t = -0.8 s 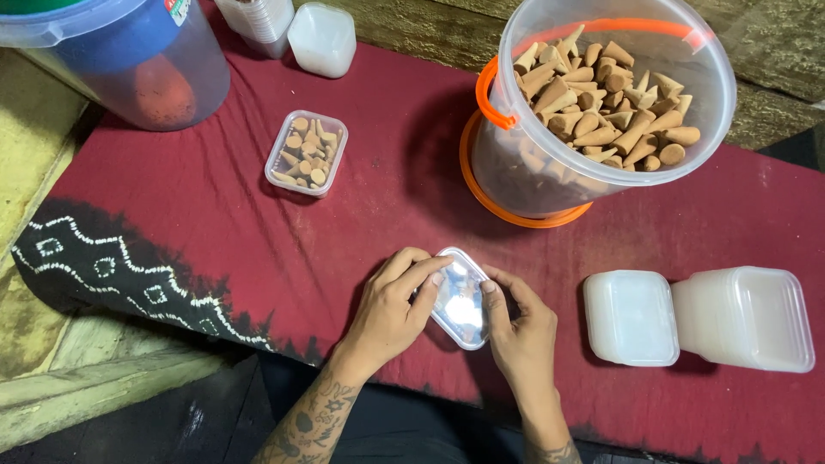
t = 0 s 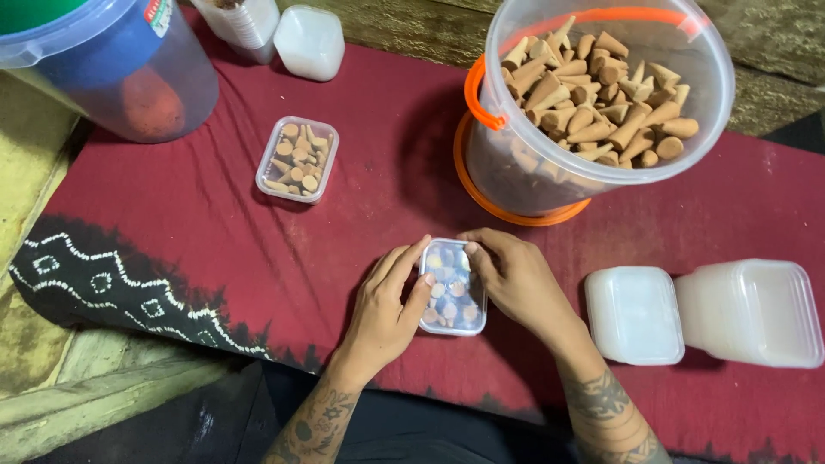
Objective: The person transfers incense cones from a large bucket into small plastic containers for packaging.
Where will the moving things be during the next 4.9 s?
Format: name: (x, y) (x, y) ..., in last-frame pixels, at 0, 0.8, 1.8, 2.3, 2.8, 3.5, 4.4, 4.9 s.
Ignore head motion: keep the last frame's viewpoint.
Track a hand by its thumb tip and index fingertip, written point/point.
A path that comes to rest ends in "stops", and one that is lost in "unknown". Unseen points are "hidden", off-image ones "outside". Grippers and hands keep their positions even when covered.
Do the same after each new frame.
small clear lidded container of incense cones: (451, 287) (453, 285) (444, 252) (451, 258) (457, 274) (470, 265) (465, 242) (462, 249)
left hand: (427, 278)/(430, 237) (450, 245)/(431, 246) (447, 206)/(415, 230) (468, 206)/(440, 246) (480, 227)/(448, 247) (455, 288)/(472, 232) (457, 199)/(471, 220) (461, 195)/(449, 230)
right hand: (467, 244)/(452, 235) (474, 240)/(476, 250) (489, 235)/(485, 247) (493, 236)/(488, 246) (491, 239)/(470, 253) (507, 234)/(482, 252) (461, 273)/(481, 234) (475, 258)/(472, 231)

